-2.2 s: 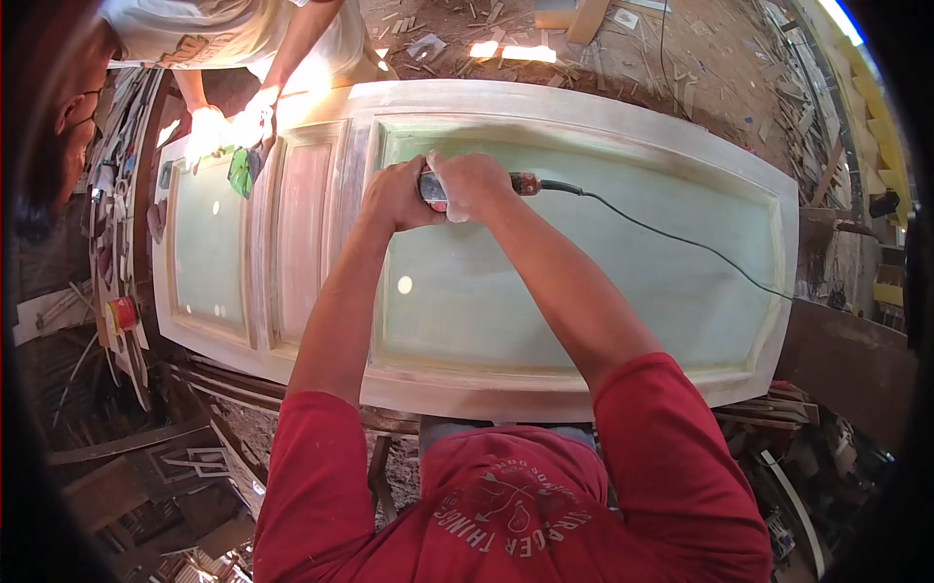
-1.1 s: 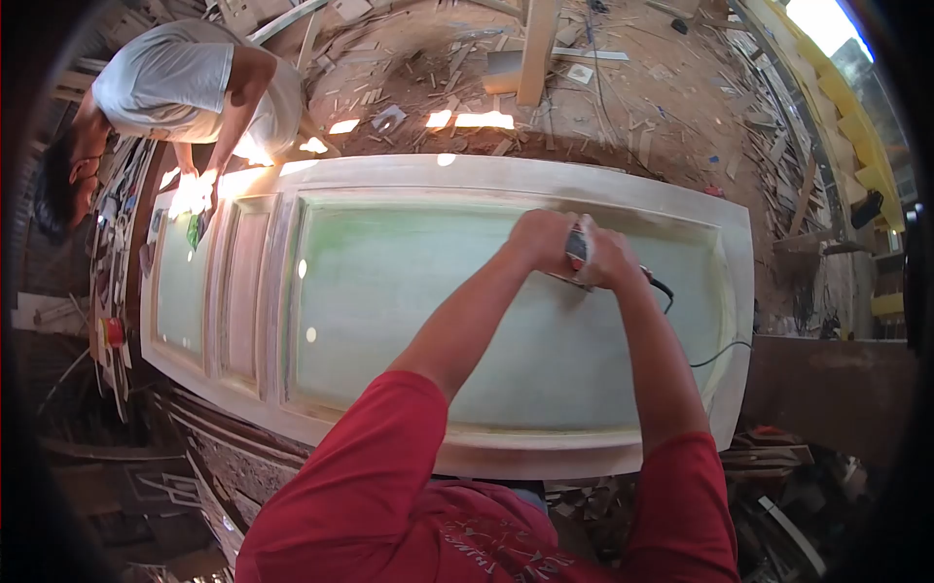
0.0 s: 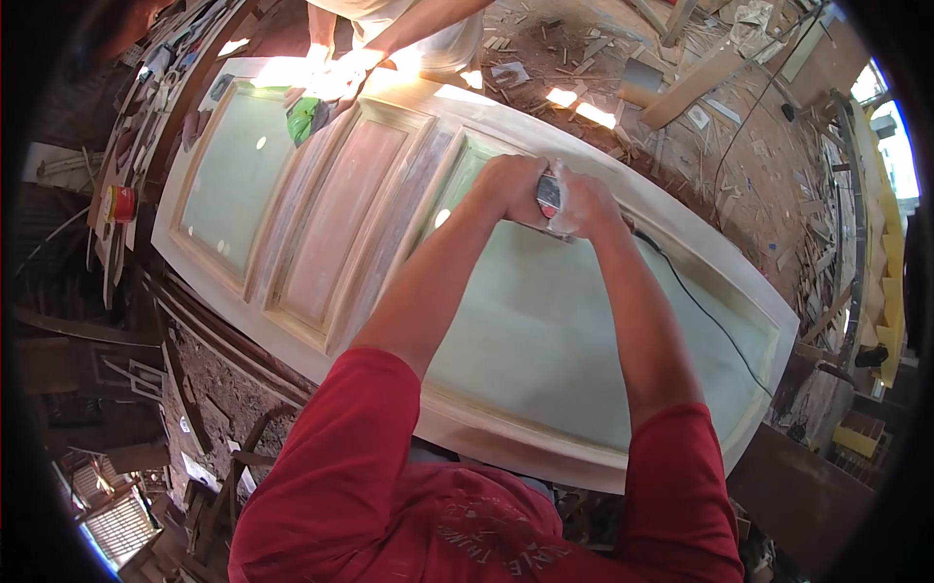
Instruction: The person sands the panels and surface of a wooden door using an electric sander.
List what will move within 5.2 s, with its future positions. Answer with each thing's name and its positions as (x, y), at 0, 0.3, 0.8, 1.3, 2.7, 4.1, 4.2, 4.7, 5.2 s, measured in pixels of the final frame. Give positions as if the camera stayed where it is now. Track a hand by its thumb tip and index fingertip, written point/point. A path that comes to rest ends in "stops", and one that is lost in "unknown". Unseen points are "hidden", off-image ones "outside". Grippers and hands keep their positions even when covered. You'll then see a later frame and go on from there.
corded electric sander: (562, 201) (546, 199) (647, 253) (721, 312) (552, 198) (748, 339) (743, 336) (680, 278) (573, 218)
left hand: (540, 220)/(536, 178) (527, 219)/(520, 171) (634, 273)/(631, 228) (709, 323)/(714, 289) (534, 219)/(528, 170) (738, 347)/(744, 318) (733, 347)/(739, 316) (663, 292)/(668, 253) (557, 236)/(548, 195)
right hand: (561, 219)/(557, 166) (542, 212)/(541, 163) (643, 267)/(648, 219) (711, 321)/(727, 282) (551, 210)/(549, 162) (739, 350)/(757, 313) (731, 346)/(751, 310) (671, 287)/(684, 244) (574, 231)/(571, 182)

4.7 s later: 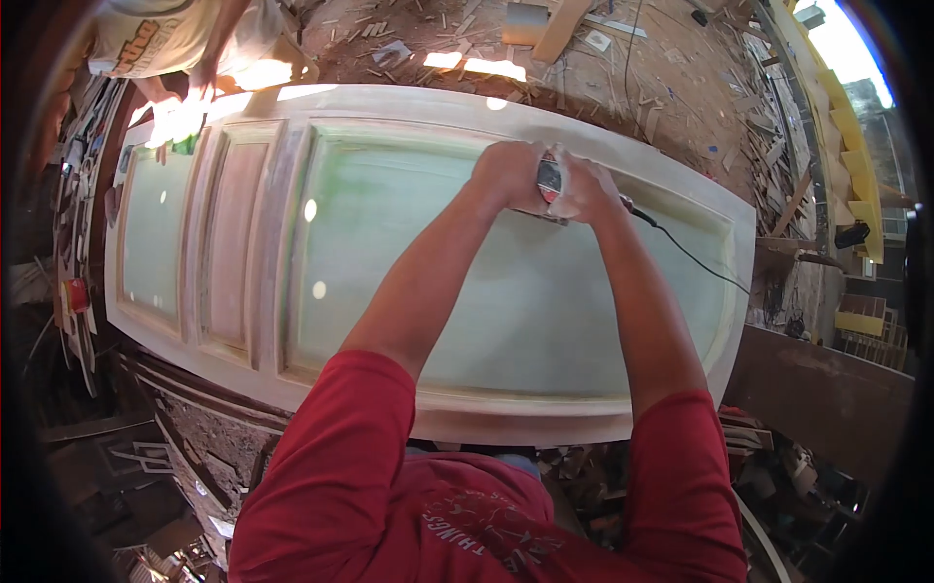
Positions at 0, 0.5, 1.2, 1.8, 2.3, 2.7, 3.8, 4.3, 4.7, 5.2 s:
corded electric sander: (562, 187) (409, 162) (571, 214) (635, 249) (492, 199) (379, 188) (601, 327) (414, 298) (368, 281) (516, 307)
left hand: (542, 207)/(536, 164) (391, 186)/(377, 149) (555, 238)/(540, 198) (625, 269)/(616, 234) (472, 225)/(458, 181) (366, 219)/(346, 180) (595, 350)/(593, 301) (402, 312)/(394, 274) (338, 294)/(342, 254) (482, 307)/(502, 271)
right hand: (556, 200)/(557, 149) (414, 175)/(403, 128) (573, 229)/(562, 175) (623, 271)/(631, 222) (494, 216)/(484, 158) (382, 205)/(367, 162) (584, 348)/(596, 298) (403, 325)/(404, 277) (346, 295)/(355, 246) (496, 312)/(521, 271)

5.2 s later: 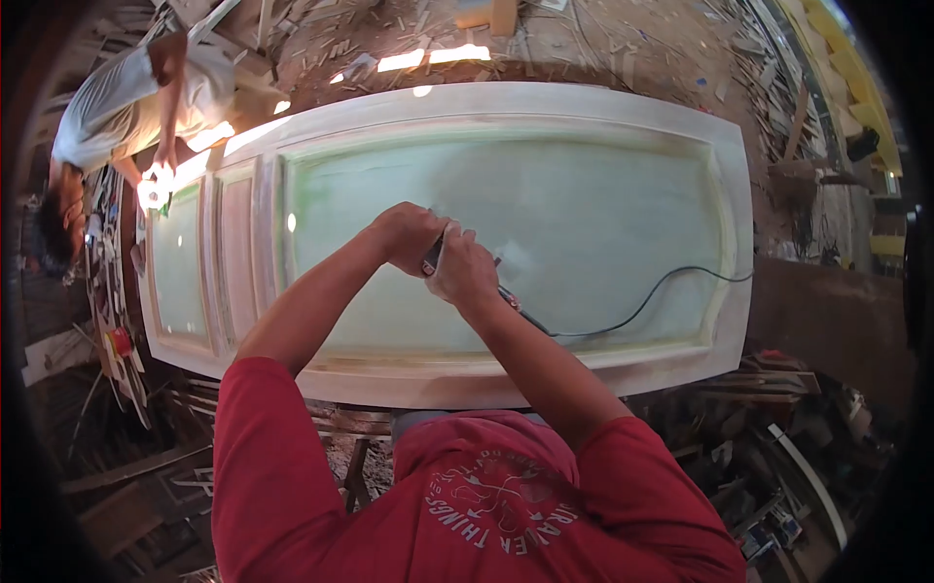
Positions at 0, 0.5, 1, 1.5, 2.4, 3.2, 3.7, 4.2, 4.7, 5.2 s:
corded electric sander: (455, 265) (598, 249) (536, 246) (375, 252) (454, 246) (529, 250) (354, 242) (328, 247) (461, 232) (539, 244)
left hand: (424, 271)/(437, 235) (573, 251)/(585, 222) (508, 253)/(510, 223) (353, 261)/(352, 228) (431, 263)/(423, 229) (513, 260)/(496, 238) (346, 262)/(330, 242) (323, 269)/(305, 246) (447, 252)/(428, 230) (522, 257)/(505, 233)
right hand: (434, 272)/(451, 232) (581, 256)/(600, 220) (518, 260)/(537, 223) (360, 264)/(363, 230) (438, 263)/(434, 225) (521, 269)/(510, 219) (357, 264)/(335, 230) (332, 265)/(310, 237) (459, 258)/(437, 216) (528, 266)/(522, 214)

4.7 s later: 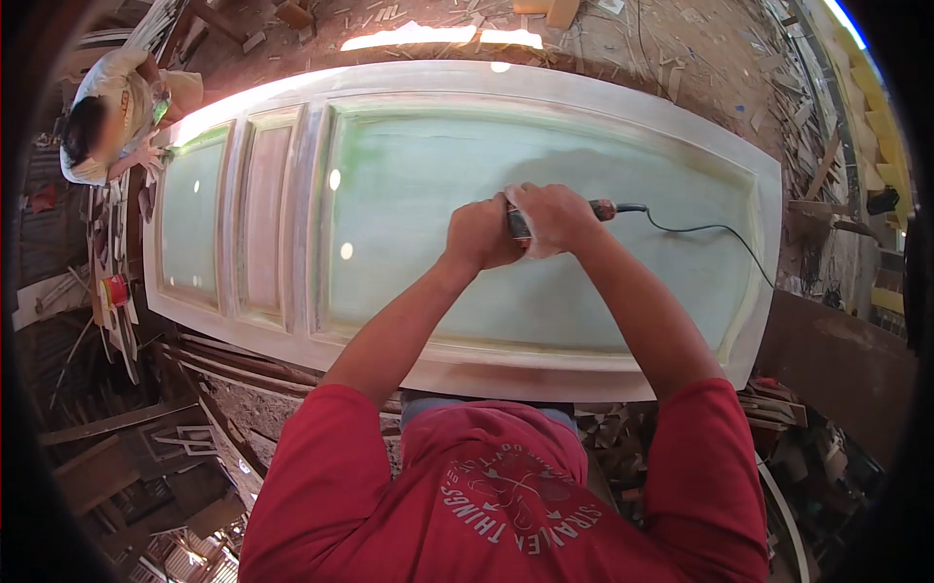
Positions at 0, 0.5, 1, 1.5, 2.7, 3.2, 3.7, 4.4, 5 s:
corded electric sander: (540, 220) (611, 245) (448, 220) (361, 221) (674, 235) (544, 208) (382, 224) (571, 219) (658, 229)
left hand: (523, 238)/(505, 211) (592, 254)/(579, 228) (424, 234)/(419, 200) (344, 239)/(338, 202) (653, 236)/(659, 209) (515, 216)/(525, 179) (359, 241)/(357, 203) (546, 228)/(549, 191) (635, 234)/(640, 205)
right hand: (533, 246)/(517, 199) (598, 264)/(598, 212) (432, 234)/(430, 190) (350, 236)/(345, 200) (664, 245)/(679, 216) (531, 220)/(538, 180) (367, 241)/(364, 197) (562, 233)/(565, 190) (647, 242)/(661, 205)

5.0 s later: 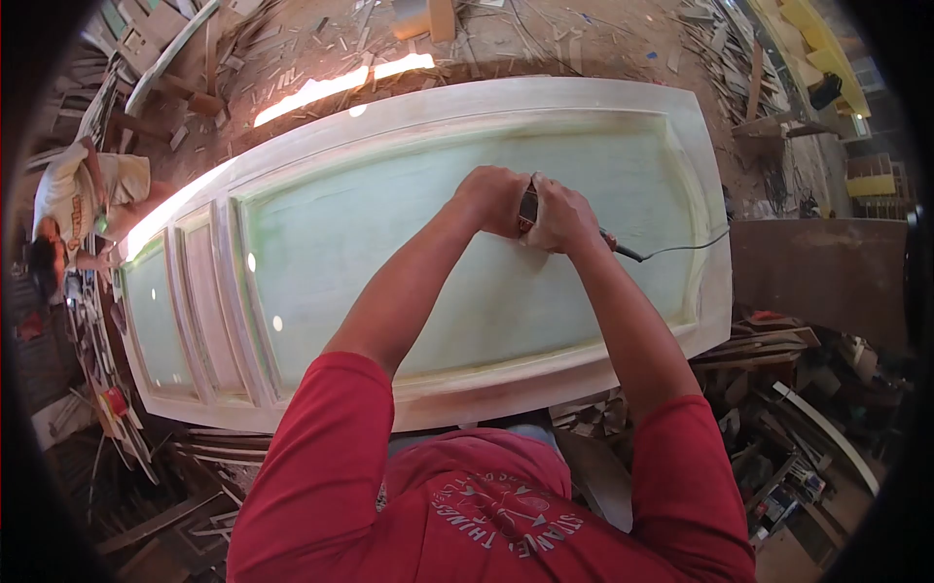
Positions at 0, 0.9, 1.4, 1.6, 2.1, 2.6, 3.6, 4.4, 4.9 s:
corded electric sander: (543, 214) (281, 291) (332, 284) (404, 262) (551, 243) (419, 250) (313, 278) (532, 229) (401, 243)
left hand: (518, 229)/(516, 197) (272, 312)/(261, 282) (322, 306)/(307, 272) (386, 283)/(375, 248) (531, 258)/(525, 223) (402, 271)/(391, 237) (302, 302)/(289, 268) (509, 244)/(501, 213) (383, 261)/(373, 232)
right hand: (533, 232)/(539, 188) (277, 311)/(266, 276) (323, 305)/(309, 263) (390, 288)/(384, 241) (535, 264)/(542, 216) (404, 279)/(402, 228) (306, 301)/(296, 261) (517, 249)/(525, 197) (387, 264)/(385, 219)

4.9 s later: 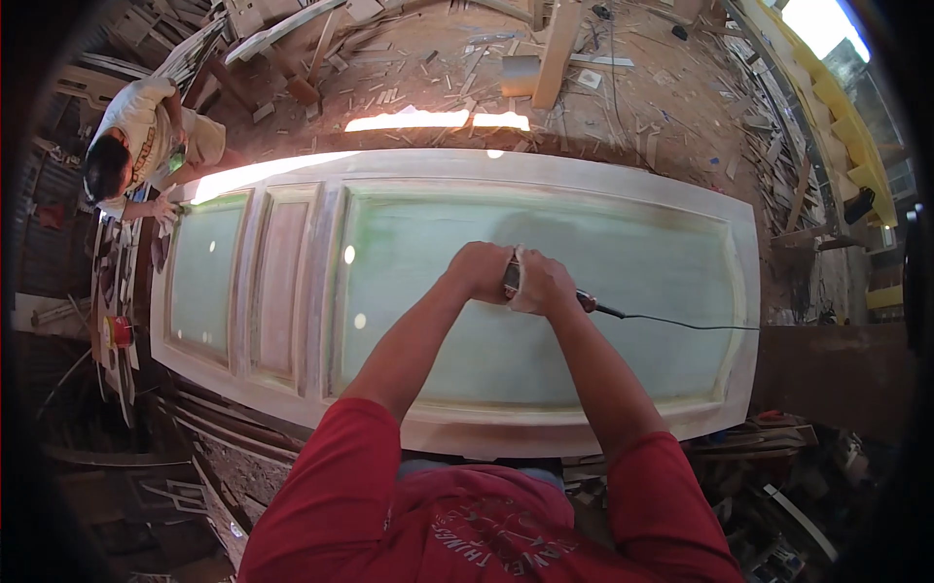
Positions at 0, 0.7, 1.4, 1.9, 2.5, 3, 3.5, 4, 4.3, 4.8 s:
corded electric sander: (530, 283) (383, 310) (588, 269) (609, 329) (553, 261) (538, 308) (509, 312) (516, 273) (520, 350) (523, 293)
left hand: (508, 293)/(504, 267) (366, 326)/(360, 290) (525, 337)/(504, 295) (555, 290)/(544, 249) (514, 329)/(497, 289) unknown
right hand: (516, 297)/(522, 259) (373, 324)/(369, 286) (583, 277)/(612, 255) (603, 346)/(631, 328) (542, 256)/(579, 238) (527, 311)/(564, 298) (498, 329)/(532, 310) (492, 284)/(532, 251) (497, 378)/(539, 336) (504, 312)/(539, 276)

